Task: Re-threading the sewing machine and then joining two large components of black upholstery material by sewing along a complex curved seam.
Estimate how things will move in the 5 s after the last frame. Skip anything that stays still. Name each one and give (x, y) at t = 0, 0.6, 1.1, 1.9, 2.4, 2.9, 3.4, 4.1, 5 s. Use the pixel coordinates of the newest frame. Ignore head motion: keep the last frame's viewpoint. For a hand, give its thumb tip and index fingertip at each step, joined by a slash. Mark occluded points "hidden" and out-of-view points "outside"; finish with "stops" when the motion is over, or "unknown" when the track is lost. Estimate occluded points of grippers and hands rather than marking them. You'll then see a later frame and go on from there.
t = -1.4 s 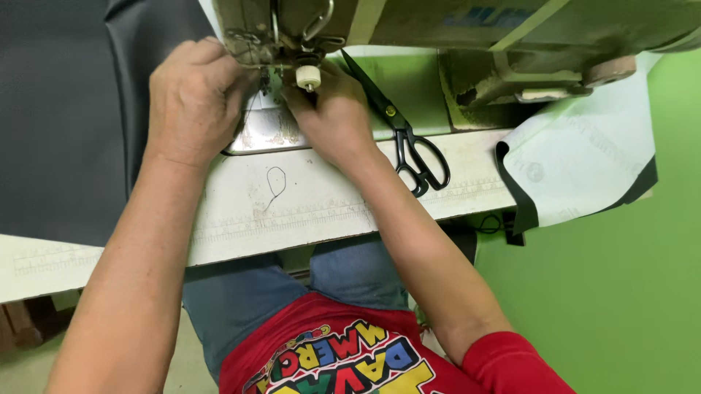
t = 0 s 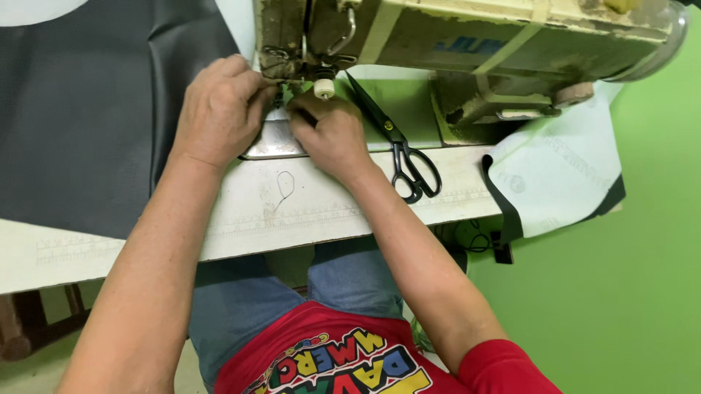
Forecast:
black sewing thread: (275, 96) (268, 106) (269, 105) (269, 111) (278, 109) (278, 100) (267, 111) stops
left hand: (270, 87)/(256, 92) (265, 82)/(253, 85) (256, 90)/(256, 91) (261, 110)/(260, 114) (276, 107)/(279, 103) (272, 101)/(276, 96) (257, 94)/(260, 91) (263, 83)/(249, 97) (265, 86)/(266, 86)
right hand: (294, 114)/(285, 115) (308, 80)/(325, 89) (293, 98)/(307, 120) (273, 116)/(273, 109) (283, 114)/(281, 110) (288, 105)/(283, 101) (312, 112)/(308, 109) (332, 157)/(326, 156) (330, 159)/(327, 158)

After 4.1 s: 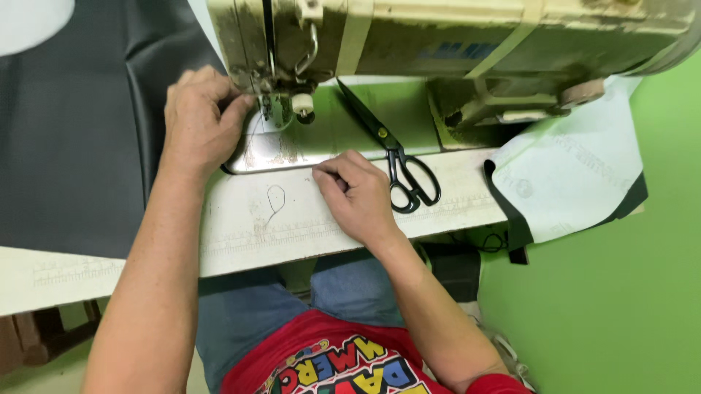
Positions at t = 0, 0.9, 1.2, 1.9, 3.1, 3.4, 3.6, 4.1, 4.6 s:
left hand: (250, 97)/(237, 112) (250, 101)/(252, 102) stops
right hand: (319, 172)/(313, 171) (317, 173)/(315, 173) (316, 174)/(314, 173) (316, 174)/(313, 173) (316, 173)/(312, 172) (312, 171)/(310, 170) (311, 168)/(309, 168) (299, 139)/(295, 135) (296, 123)/(290, 117)

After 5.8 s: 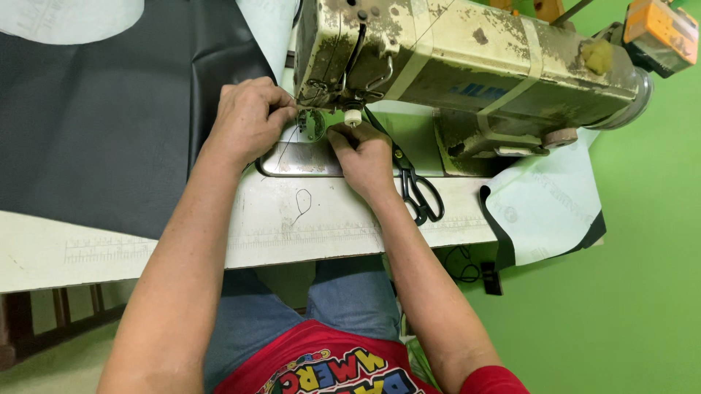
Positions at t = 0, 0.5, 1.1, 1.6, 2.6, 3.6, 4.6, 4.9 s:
left hand: (295, 112)/(294, 114) (295, 112)/(295, 114) (294, 113)/(292, 116) (295, 114)/(293, 115) (296, 116)/(294, 115) (292, 113)/(294, 112) (302, 126)/(304, 128) (304, 124)/(305, 119)
right hand: (332, 135)/(329, 130) (331, 133)/(326, 129) (309, 126)/(306, 121) (311, 119)/(311, 117) (306, 123)/(303, 116) (324, 130)/(322, 125) (305, 128)/(306, 124) (309, 129)/(307, 123)

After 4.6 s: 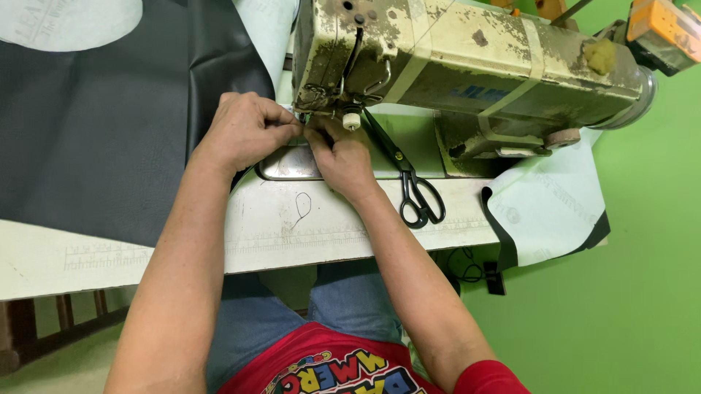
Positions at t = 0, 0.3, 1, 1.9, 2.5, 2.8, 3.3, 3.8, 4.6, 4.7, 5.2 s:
left hand: (301, 130)/(303, 132) (303, 128)/(303, 123) (287, 117)/(290, 115) (291, 117)/(292, 119) stops
right hand: (304, 131)/(305, 128) (308, 132)/(306, 127) (334, 146)/(335, 166) (325, 148)/(324, 143) (324, 148)/(322, 142) (325, 148)/(323, 142) (326, 146)/(324, 141) (316, 123)/(319, 121) (303, 126)/(304, 116) stops

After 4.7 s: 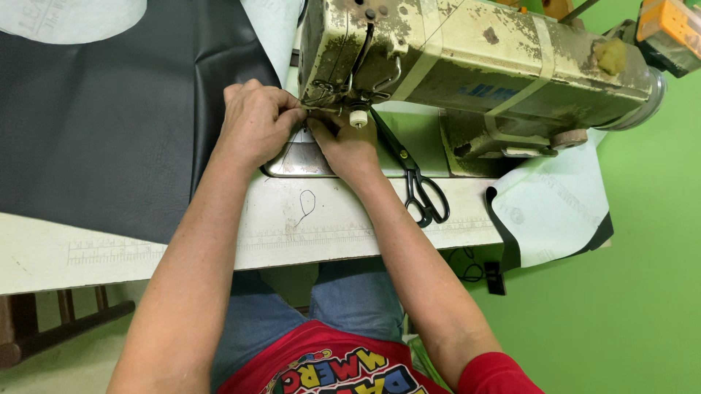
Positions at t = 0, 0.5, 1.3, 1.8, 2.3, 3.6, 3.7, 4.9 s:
black tailor's scissors: (411, 166) (411, 166) (411, 166) (411, 166) (411, 166) (421, 170) (448, 186) (552, 206)
large black white-backed upholstery piece: (127, 109) (127, 109) (127, 109) (127, 109) (127, 109) (155, 107) (155, 105) (152, 210)
black sewing thread: (297, 131) (297, 132) (300, 132) (303, 130) (324, 154) (298, 142) stops
left hand: (300, 112)/(299, 115) (300, 113)/(298, 117) (297, 117)/(301, 118) (270, 106)/(300, 106) (303, 138)/(319, 149) (274, 177)/(244, 140) (251, 183)/(228, 142) (183, 142)/(151, 106)
right hand: (310, 126)/(311, 117) (310, 123)/(310, 116) (316, 129)/(320, 127) (331, 163)/(325, 164) (335, 173)/(333, 171) (407, 163)/(416, 167) (444, 191)/(447, 168) (271, 163)/(308, 134)

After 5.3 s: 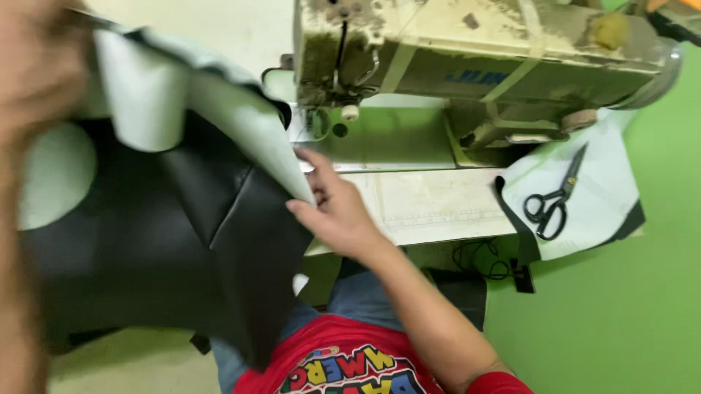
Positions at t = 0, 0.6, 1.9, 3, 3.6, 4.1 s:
large black white-backed upholstery piece: (164, 197) (118, 219) (370, 275) (367, 219) stops
left hand: (101, 47)/(109, 37) (21, 44)/(18, 69) (341, 242)/(352, 250) (332, 171)/(311, 158) (334, 187)/(320, 159) (345, 170)/(317, 151)
right hand: (290, 213)/(292, 156) outside/(143, 249) (485, 127)/(509, 128) (366, 123)/(378, 125) (349, 160)/(359, 169) (330, 122)/(335, 131)

